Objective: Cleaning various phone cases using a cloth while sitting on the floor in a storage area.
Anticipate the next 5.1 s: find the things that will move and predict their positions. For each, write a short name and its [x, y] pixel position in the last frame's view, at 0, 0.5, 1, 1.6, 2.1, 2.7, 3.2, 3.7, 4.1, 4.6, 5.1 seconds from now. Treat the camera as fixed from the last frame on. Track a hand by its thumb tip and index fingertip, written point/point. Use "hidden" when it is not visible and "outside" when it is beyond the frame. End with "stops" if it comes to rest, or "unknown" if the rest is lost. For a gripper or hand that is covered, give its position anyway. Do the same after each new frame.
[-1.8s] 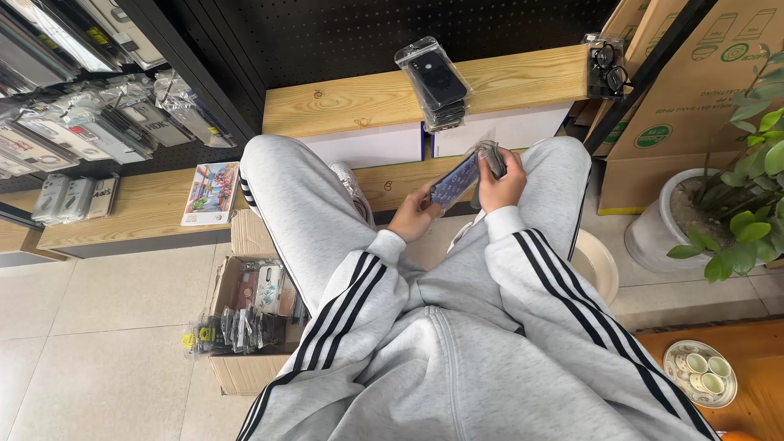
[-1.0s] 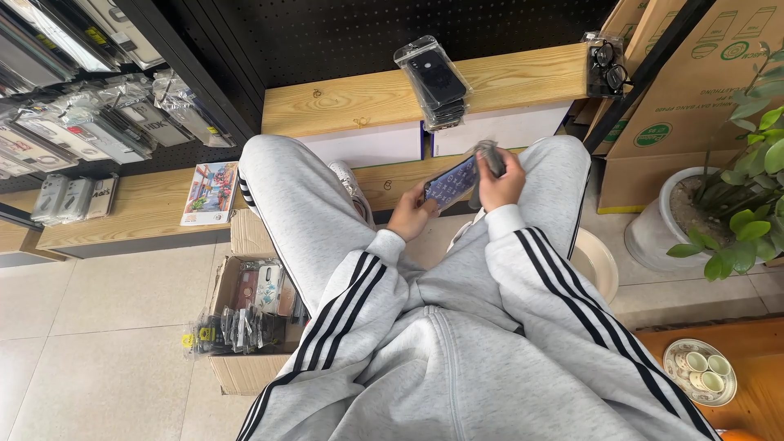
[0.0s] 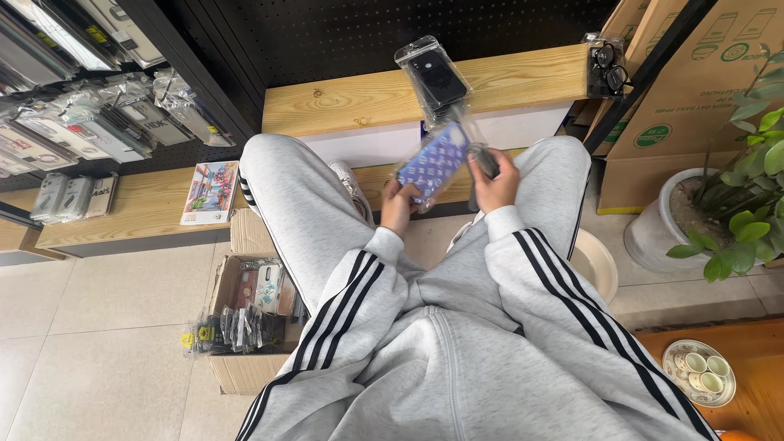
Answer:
blue patterned phone case in clear bag: [434, 163] [429, 156] [435, 161] [444, 163] [427, 155] [440, 164] [446, 174] [433, 160] [438, 162] [418, 149] [423, 151]
grey cleaning cloth: [484, 163] [468, 168] [474, 166] [436, 188] [451, 177] [456, 175] [482, 158] [467, 167] [467, 166] [476, 161] [442, 186]
left hand: [419, 192]/[418, 181] [421, 186]/[412, 177] [430, 187]/[424, 178] [407, 165]/[420, 175] [379, 165]/[405, 168] [426, 176]/[426, 170] [432, 184]/[433, 170] [413, 174]/[417, 171] [415, 164]/[434, 167] [419, 172]/[392, 159] [408, 165]/[398, 156]
right hand: [468, 156]/[480, 151] [450, 162]/[461, 157] [460, 168]/[471, 157] [430, 190]/[422, 177] [446, 179]/[442, 167] [446, 174]/[447, 161] [468, 152]/[478, 148] [450, 161]/[459, 158] [450, 160]/[459, 159] [461, 155]/[469, 152] [430, 192]/[431, 179]

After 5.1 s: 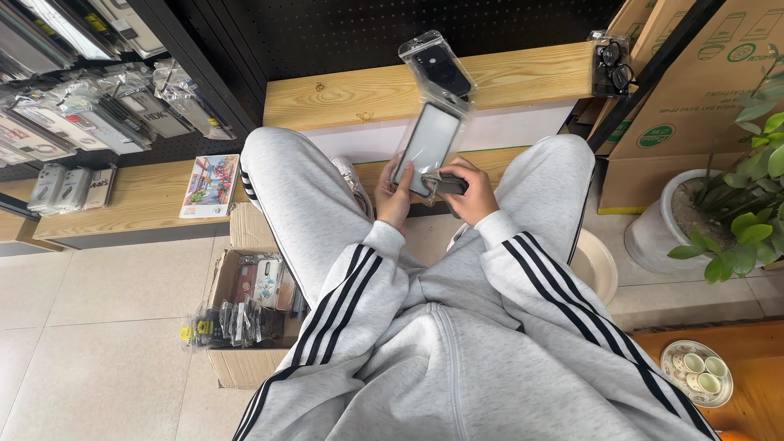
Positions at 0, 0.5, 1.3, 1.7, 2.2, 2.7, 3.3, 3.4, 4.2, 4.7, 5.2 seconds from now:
blue patterned phone case in clear bag: [428, 148] [434, 158] [435, 156] [428, 153] [439, 161] [455, 173] [451, 172] [454, 175] [429, 147] [445, 158] [447, 155]
grey cleaning cloth: [446, 184] [472, 163] [464, 170] [443, 181] [463, 170] [492, 158] [464, 170] [483, 162] [451, 178] [467, 168] [439, 184]
left hand: [412, 163]/[402, 153] [414, 171]/[412, 172] [413, 168]/[415, 172] [404, 168]/[405, 168] [419, 175]/[417, 168] [436, 181]/[430, 175] [445, 202]/[441, 178] [448, 204]/[446, 180] [426, 182]/[415, 172] [442, 188]/[439, 176] [408, 163]/[427, 168]
right hand: [434, 190]/[435, 177] [463, 168]/[469, 154] [459, 173]/[455, 158] [442, 183]/[434, 172] [457, 175]/[453, 158] [488, 160]/[489, 146] [460, 176]/[456, 157] [476, 169]/[479, 148] [444, 181]/[443, 170] [459, 172]/[462, 156] [433, 185]/[426, 174]

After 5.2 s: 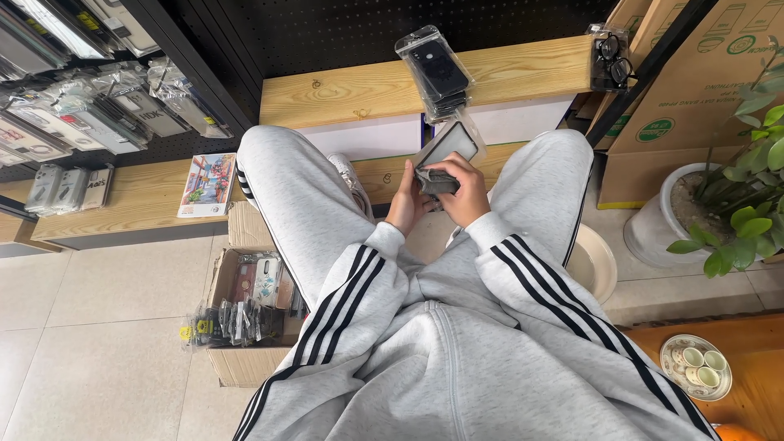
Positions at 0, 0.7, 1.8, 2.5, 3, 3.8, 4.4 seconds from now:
blue patterned phone case in clear bag: [446, 152] [435, 149] [445, 158] [452, 165] [452, 171] [457, 171] [440, 149]
grey cleaning cloth: [437, 181] [458, 168] [482, 157] [485, 155] [480, 159] [493, 151] [457, 170]
left hand: [406, 160]/[426, 164] [413, 165]/[416, 161] [426, 170]/[429, 169] [438, 177]/[439, 172] [445, 179]/[444, 178] [441, 185]/[440, 169] [427, 167]/[423, 160]
right hand: [431, 182]/[424, 171] [456, 170]/[449, 156] [472, 159]/[478, 146] [477, 158]/[481, 145] [473, 164]/[476, 145] [486, 154]/[491, 141] [449, 173]/[447, 162]

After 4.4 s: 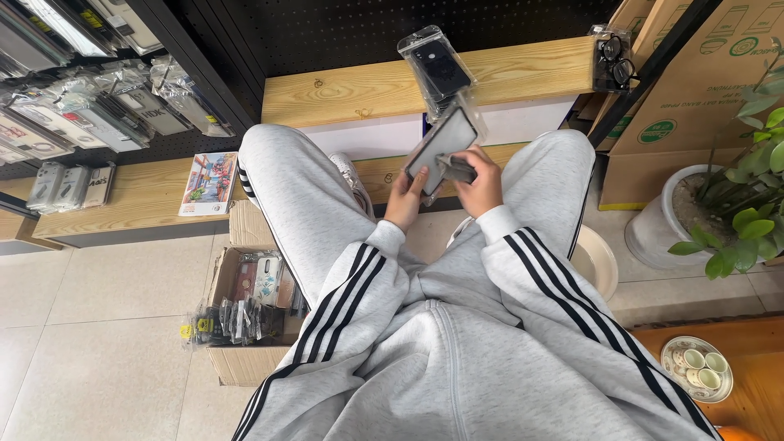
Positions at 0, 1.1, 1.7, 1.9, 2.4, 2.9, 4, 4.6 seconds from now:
blue patterned phone case in clear bag: [441, 148] [440, 163] [423, 159] [434, 163] [426, 162] [449, 180] [448, 180] [442, 175]
grey cleaning cloth: [458, 169] [466, 165] [464, 169] [467, 164] [458, 171] [484, 156] [475, 159] [476, 160]
left hand: [428, 165]/[424, 158] [441, 167]/[439, 153] [430, 172]/[402, 141] [438, 178]/[417, 142] [430, 175]/[409, 145] [453, 196]/[443, 162] [450, 196]/[441, 160] [440, 187]/[429, 154]
right hand: [450, 172]/[448, 160] [457, 171]/[457, 158] [445, 170]/[454, 161] [455, 167]/[458, 154] [448, 179]/[448, 164] [470, 155]/[475, 146] [465, 159]/[467, 149] [466, 162]/[471, 147]

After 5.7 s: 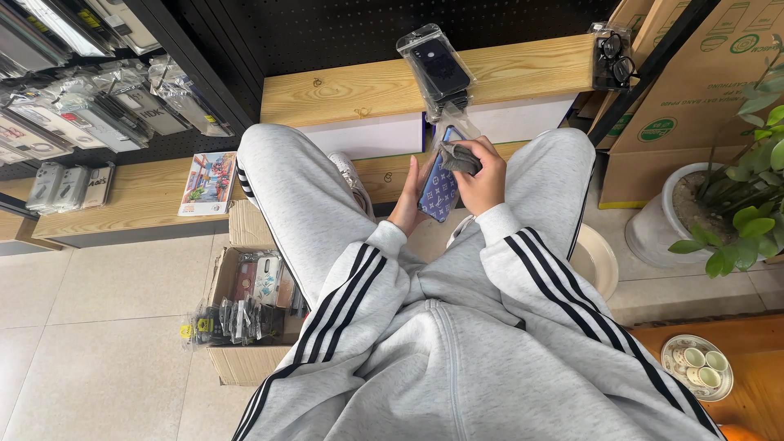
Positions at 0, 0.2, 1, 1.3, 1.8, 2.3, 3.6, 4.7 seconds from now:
blue patterned phone case in clear bag: [442, 176] [433, 168] [416, 157] [424, 160] [433, 163] [405, 156] [398, 148] [375, 61]
grey cleaning cloth: [461, 159] [444, 173] [442, 179] [457, 166] [475, 155] [443, 188] [456, 178] [424, 144]
left hand: [412, 154]/[438, 151] [398, 150]/[425, 148] [407, 158]/[399, 143] [411, 161]/[407, 144] [418, 168]/[419, 156] [392, 161]/[394, 155] [401, 156]/[379, 141] [370, 72]/[359, 68]
right hand: [451, 160]/[449, 146] [437, 175]/[431, 162] [434, 184]/[429, 171] [447, 172]/[445, 160] [462, 156]/[465, 148] [437, 196]/[431, 182] [445, 174]/[450, 167] [427, 133]/[424, 127]

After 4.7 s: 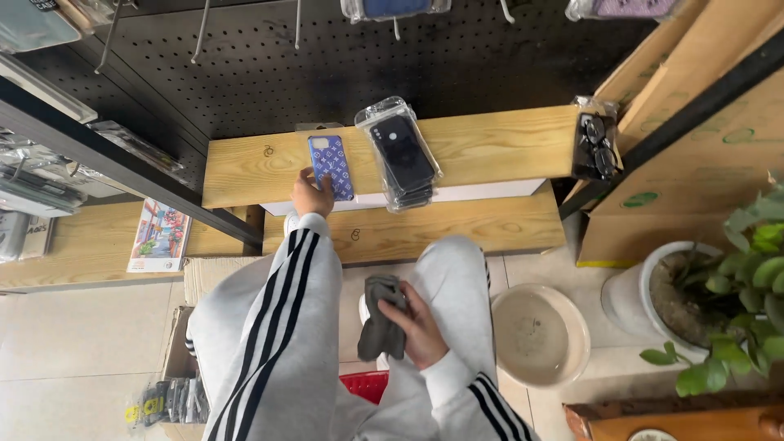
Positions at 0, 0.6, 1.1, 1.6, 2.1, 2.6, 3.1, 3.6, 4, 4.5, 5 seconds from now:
blue patterned phone case in clear bag: [331, 167] [328, 196] stops
grey cleaning cloth: [382, 316] [398, 331] [421, 319] [458, 308] [476, 304] [490, 303] [450, 316] [373, 384] [387, 401] [388, 413] [391, 408]
plain black phone case in clear bag: [402, 149] [402, 149] [393, 165] [411, 157] [427, 153] [469, 181] [421, 229] [360, 312] [368, 363] [369, 367] [373, 375]
left hand: [326, 179]/[313, 173] [377, 178]/[364, 204] [378, 174]/[375, 179] [383, 168]/[380, 163] [433, 169]/[411, 145] [481, 188]/[471, 171] [408, 247]/[411, 223] [333, 363]/[328, 323] [336, 422]/[339, 371] [328, 409]/[359, 392] [329, 410]/[369, 401]
right hand: [384, 306]/[383, 285] [401, 323]/[393, 301] [424, 310]/[427, 282] [462, 302]/[462, 285] [479, 289]/[477, 282] [496, 289]/[491, 285] [448, 295]/[448, 292] [370, 387]/[358, 373] [387, 406]/[379, 392] [387, 413]/[374, 402] [394, 416]/[383, 396]

